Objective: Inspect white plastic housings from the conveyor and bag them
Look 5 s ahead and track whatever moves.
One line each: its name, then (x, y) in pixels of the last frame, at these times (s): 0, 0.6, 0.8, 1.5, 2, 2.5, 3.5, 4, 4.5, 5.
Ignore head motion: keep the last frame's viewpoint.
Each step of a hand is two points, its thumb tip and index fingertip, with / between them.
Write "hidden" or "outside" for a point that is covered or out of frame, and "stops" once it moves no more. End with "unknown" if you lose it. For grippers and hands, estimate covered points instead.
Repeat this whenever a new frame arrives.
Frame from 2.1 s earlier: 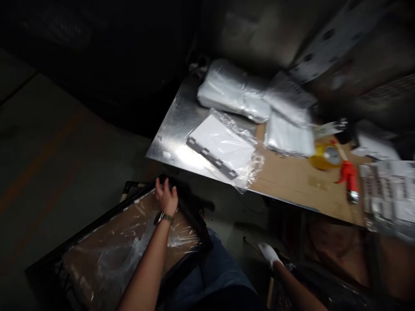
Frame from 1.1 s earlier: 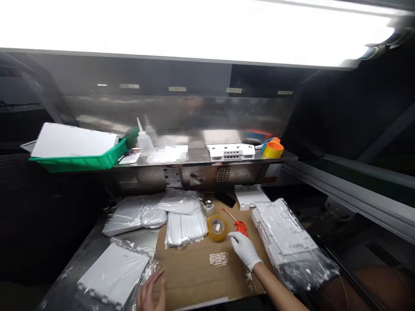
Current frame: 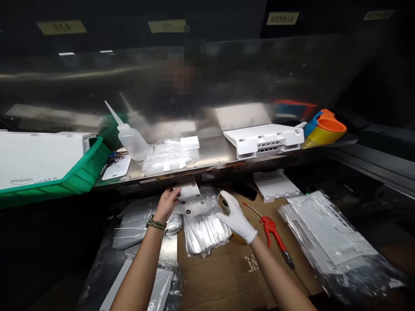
long strip of printed labels: (191, 197) (190, 205) (191, 209) (210, 206) (209, 203) (211, 200) (210, 190) (210, 189) (207, 189) (187, 189)
small printed label piece: hidden hidden hidden hidden hidden hidden hidden hidden (229, 202) (203, 213)
left hand: (181, 187)/(181, 187) (185, 207)/(183, 202) (187, 197)/(177, 180) (218, 196)/(216, 198) (218, 195)/(216, 196) (220, 192)/(217, 195) (215, 188)/(214, 184) (214, 187)/(212, 183) (215, 187)/(216, 183) (200, 221)/(204, 216)
right hand: (218, 215)/(220, 195) (204, 222)/(205, 227) (209, 224)/(209, 228) (223, 198)/(217, 197) (221, 196)/(218, 198) (221, 193)/(219, 196) (228, 189)/(226, 196) (225, 192)/(225, 200) (229, 199)/(228, 206) (205, 218)/(208, 214)

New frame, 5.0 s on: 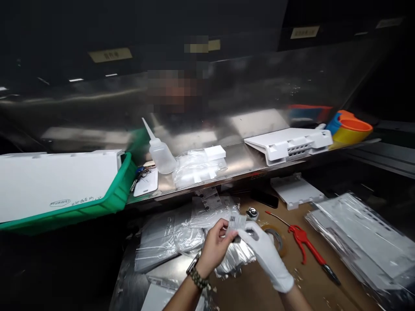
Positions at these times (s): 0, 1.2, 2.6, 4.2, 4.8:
small printed label piece: (236, 225) (304, 255) (302, 251) (210, 200) (213, 205)
small clear bag with white band: hidden hidden (204, 172) (191, 170) (193, 169)
left hand: (235, 233)/(236, 227) (214, 189)/(214, 176) (204, 179)/(198, 180) (170, 169)/(176, 168) (167, 172)/(181, 174)
right hand: (240, 230)/(241, 225) (321, 264)/(313, 260) (316, 259)/(312, 259) (216, 187)/(210, 187) (217, 195)/(214, 198)

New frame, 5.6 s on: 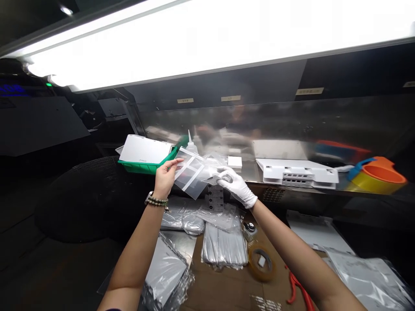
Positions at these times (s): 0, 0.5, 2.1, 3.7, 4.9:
small printed label piece: (213, 177) (208, 201) (244, 174) (210, 176) hidden
small clear bag with white band: (191, 174) (196, 196) (187, 207) (187, 193) (175, 222)
small clear bag with white band: (196, 175) (200, 194) (233, 184) (207, 164) hidden
left hand: (180, 163)/(182, 161) (188, 169)/(191, 170) (191, 192)/(183, 197) (198, 175)/(200, 172) (161, 198)/(162, 198)
right hand: (217, 181)/(218, 181) (211, 203)/(214, 202) (241, 177)/(239, 177) (214, 177)/(217, 177) unknown

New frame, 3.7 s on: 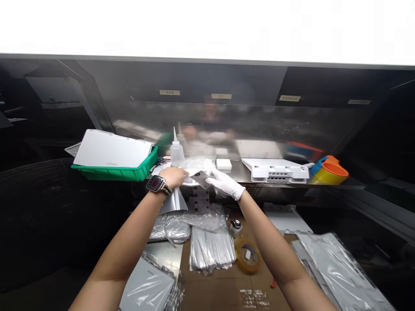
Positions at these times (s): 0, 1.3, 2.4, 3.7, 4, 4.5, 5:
small printed label piece: (202, 179) hidden (235, 245) (220, 244) (211, 256) (208, 251) (225, 260)
small clear bag with white band: (174, 200) (164, 237) (195, 262) (207, 264) (209, 266) (213, 260) (226, 263)
left hand: (187, 178)/(187, 174) (145, 211)/(144, 210) (188, 259)/(181, 265) (201, 259)/(199, 255) (203, 255)/(204, 253) (199, 245)/(202, 244) (223, 250)/(224, 248)

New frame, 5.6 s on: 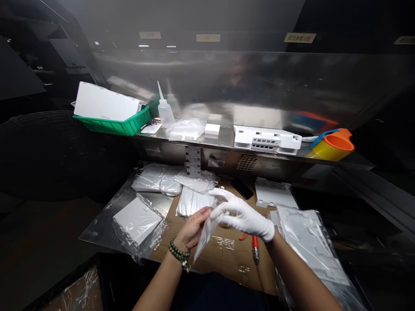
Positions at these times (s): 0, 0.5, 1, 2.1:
small clear bag with white band: (205, 237) (222, 236) (232, 244) (234, 219)
left hand: (212, 212)/(213, 212) (218, 217)/(218, 214) (225, 223)/(226, 218) (226, 227)/(233, 215)
right hand: (219, 214)/(214, 211) (223, 214)/(221, 208) (230, 213)/(228, 217) (229, 223)/(227, 223)

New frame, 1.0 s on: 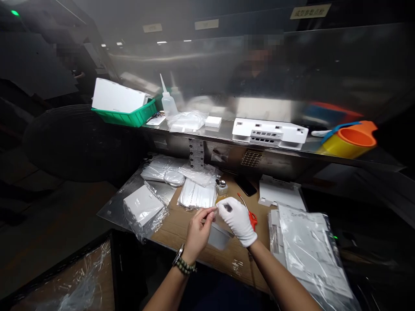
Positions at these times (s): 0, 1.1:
small clear bag with white band: (219, 233) (226, 211)
left hand: (214, 213)/(217, 208) (217, 217)/(226, 207)
right hand: (221, 204)/(220, 208) (220, 215)/(220, 214)

